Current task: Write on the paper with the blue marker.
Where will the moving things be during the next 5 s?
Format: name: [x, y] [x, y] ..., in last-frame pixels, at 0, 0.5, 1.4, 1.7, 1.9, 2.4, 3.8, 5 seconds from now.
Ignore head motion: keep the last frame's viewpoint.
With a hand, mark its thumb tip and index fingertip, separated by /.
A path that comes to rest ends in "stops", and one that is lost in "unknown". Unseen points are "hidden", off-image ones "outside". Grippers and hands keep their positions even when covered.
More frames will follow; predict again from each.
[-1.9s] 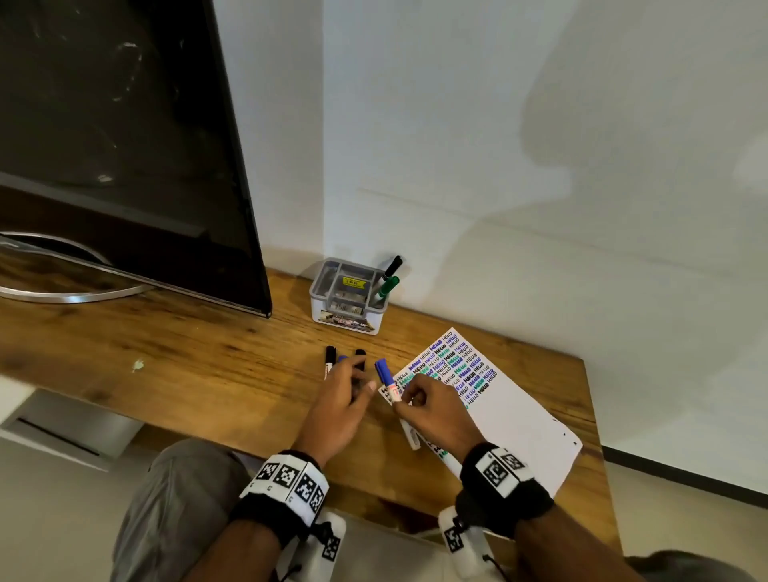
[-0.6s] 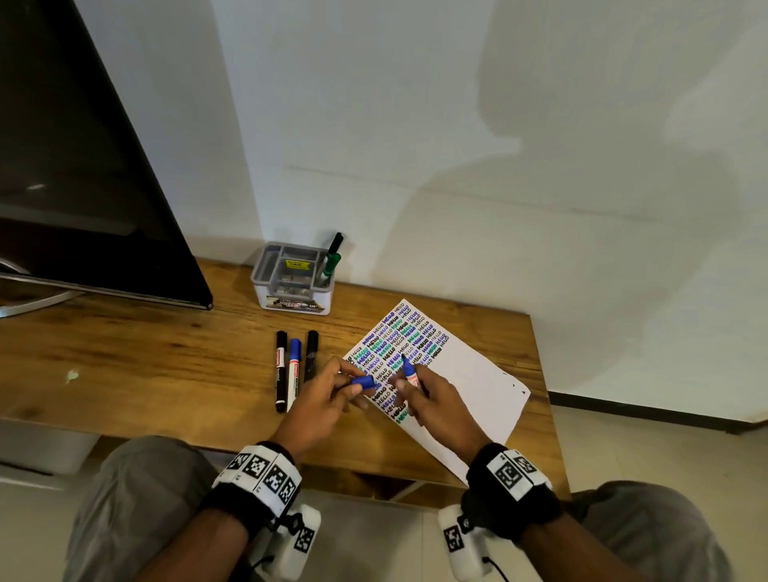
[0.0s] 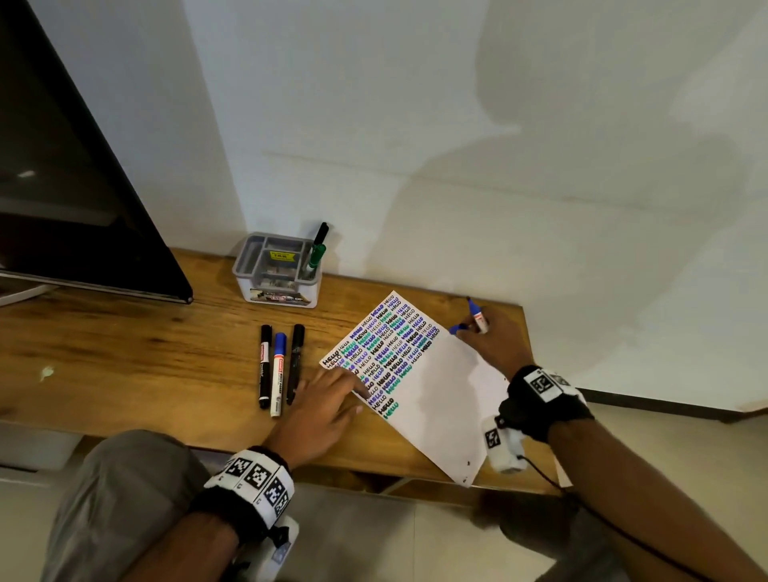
white marker with blue tip: [479, 318] [483, 313] [444, 383] [427, 407] [432, 418] [431, 420] [436, 419] [438, 415]
left hand: [362, 406]/[368, 395] [360, 413]/[371, 400] [365, 431]/[383, 397] [363, 431]/[383, 398] [363, 433]/[382, 400] stops
right hand: [457, 335]/[466, 332] [463, 325]/[476, 327] [423, 387]/[418, 383] [402, 414]/[403, 406] [404, 417]/[410, 415] [401, 421]/[408, 419] [407, 421]/[414, 419] [411, 414]/[418, 413]

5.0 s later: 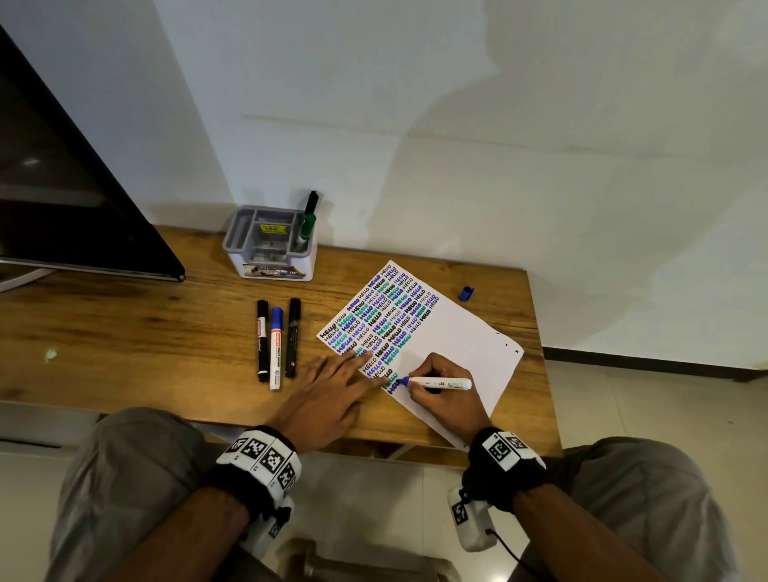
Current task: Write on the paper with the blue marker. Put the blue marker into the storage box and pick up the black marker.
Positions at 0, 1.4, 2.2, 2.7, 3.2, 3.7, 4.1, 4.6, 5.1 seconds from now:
white marker with blue tip: [437, 383] [495, 291] [427, 353] [425, 345] [412, 353] [386, 353] [367, 359] [367, 282] [312, 229]
blue marker cap: [466, 293] [466, 293] [383, 360] [355, 360] [352, 358] [344, 350] [337, 356] [375, 269] [326, 217]
left hand: [361, 404]/[384, 374] [361, 403]/[383, 367] [371, 383]/[369, 349] [353, 370]/[346, 357] [350, 368]/[345, 353] [342, 359]/[345, 345] [337, 366]/[338, 350] [297, 330]/[304, 319] [279, 332]/[284, 329]
right hand: [409, 383]/[416, 382] [472, 296]/[483, 274] [391, 361]/[398, 339] [397, 336]/[385, 328] [388, 353]/[391, 351] [391, 355]/[382, 345] [372, 359]/[365, 357] [354, 293]/[358, 290] [309, 229]/[309, 227]

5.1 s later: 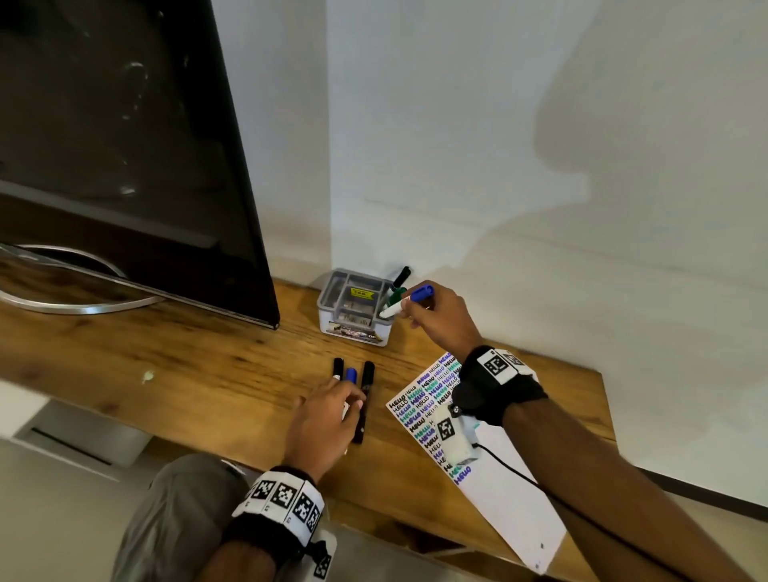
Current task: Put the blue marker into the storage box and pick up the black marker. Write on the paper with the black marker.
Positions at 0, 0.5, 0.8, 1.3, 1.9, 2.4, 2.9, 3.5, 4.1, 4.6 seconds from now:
blue marker cap: [421, 294] [396, 309] stops
all-black marker: [364, 401] [364, 401] [362, 402] [386, 403] [430, 437] [424, 430] [460, 419] [569, 379] [590, 365] [536, 435]
black marker cap: [368, 372] [368, 372] [368, 370] [380, 366] [401, 419] [397, 416] [414, 419] [548, 393] stops
left hand: [360, 397]/[364, 394] [360, 403]/[358, 389] [353, 397]/[352, 387] [360, 382]/[358, 375] [404, 422]/[406, 416] [403, 421]/[402, 417] [406, 422]/[407, 417] [425, 468]/[441, 440] [416, 473]/[433, 445] [422, 477]/[441, 441]
right hand: [405, 303]/[405, 301] [419, 345]/[417, 344] [359, 385]/[375, 393] [379, 396]/[390, 398] [415, 441]/[409, 427] [410, 430]/[408, 421] [427, 421]/[427, 409] [547, 396]/[560, 396] [582, 373]/[580, 392] [520, 431]/[509, 404]

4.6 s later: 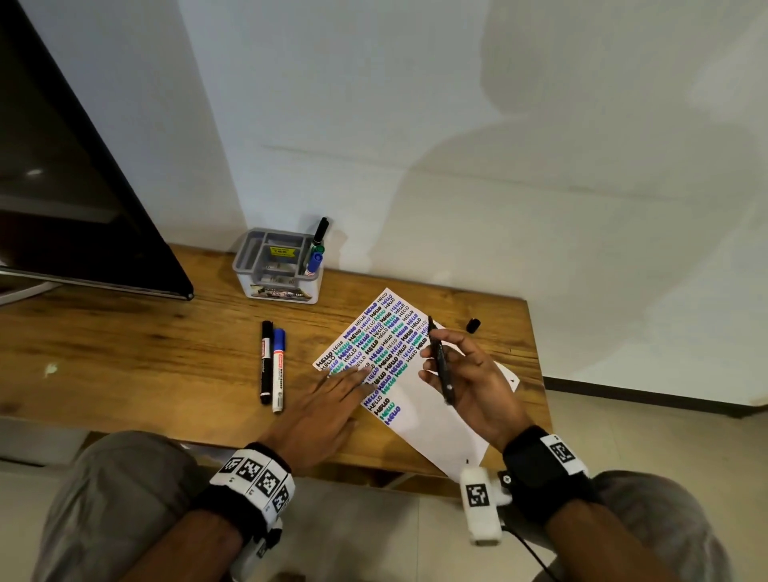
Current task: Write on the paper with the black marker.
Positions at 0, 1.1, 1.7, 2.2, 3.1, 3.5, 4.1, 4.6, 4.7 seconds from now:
all-black marker: [440, 361] [427, 403] [425, 405] [428, 404] [428, 401] [430, 400] stops
right hand: [440, 362]/[429, 339] [398, 405]/[406, 397] [395, 408]/[403, 396] [396, 405]/[407, 395] [401, 402]/[408, 396] [405, 401]/[412, 396] stops

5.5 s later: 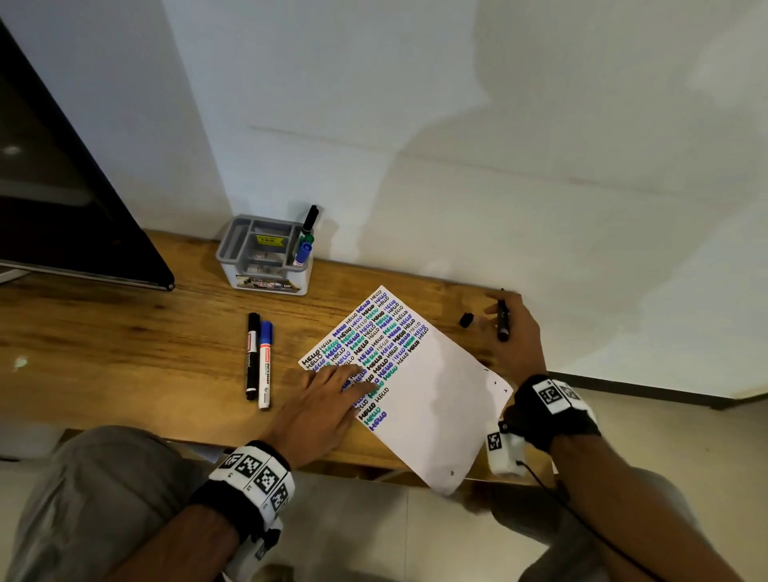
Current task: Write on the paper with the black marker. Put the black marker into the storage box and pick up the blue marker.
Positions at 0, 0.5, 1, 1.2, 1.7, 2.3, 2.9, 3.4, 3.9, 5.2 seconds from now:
all-black marker: [503, 318] [460, 323] [396, 373] [424, 354] [409, 362] [377, 373] [359, 380] [310, 325] [253, 216] [223, 249]
black marker cap: [466, 319] [427, 331] [346, 381] [342, 372] [344, 373] [329, 370] [324, 371] [287, 318] [264, 200] [211, 243]
left hand: [356, 413]/[372, 387] [359, 394]/[369, 367] [359, 388]/[349, 383] [352, 381]/[341, 376] [352, 382]/[344, 375] [350, 377]/[350, 371] [338, 380]/[340, 378] [299, 335]/[291, 309] [237, 332]/[242, 326] [230, 325]/[235, 321]
right hand: [482, 319]/[490, 301] [433, 328]/[440, 307] [361, 378]/[368, 352] [395, 348]/[382, 339] [382, 363]/[383, 361] [386, 376]/[382, 366] [373, 376]/[365, 391] [319, 342]/[325, 334] [251, 215]/[244, 215] [229, 213]/[221, 201]

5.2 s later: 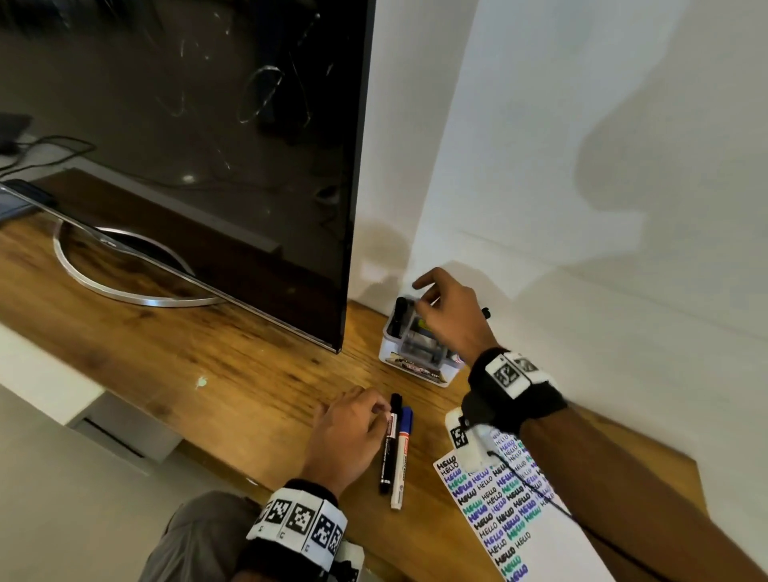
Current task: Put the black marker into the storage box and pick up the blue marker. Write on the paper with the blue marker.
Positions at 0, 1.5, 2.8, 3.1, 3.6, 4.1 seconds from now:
white marker with blue tip and red label: [401, 457] [498, 509] [523, 545] [552, 547] [558, 515] [644, 478]
blue marker cap: [406, 420] [466, 484] [491, 520] [476, 498] [511, 511] [621, 485]
left hand: [388, 408]/[392, 405] [481, 499]/[490, 496] [512, 542]/[510, 537] [484, 513]/[484, 503] [512, 523]/[508, 508] [494, 560]/[515, 523]
right hand: [419, 301]/[414, 289] [490, 519]/[496, 503] [509, 552]/[506, 531] [533, 549]/[529, 534] [530, 529]/[530, 517] [644, 493]/[649, 490]

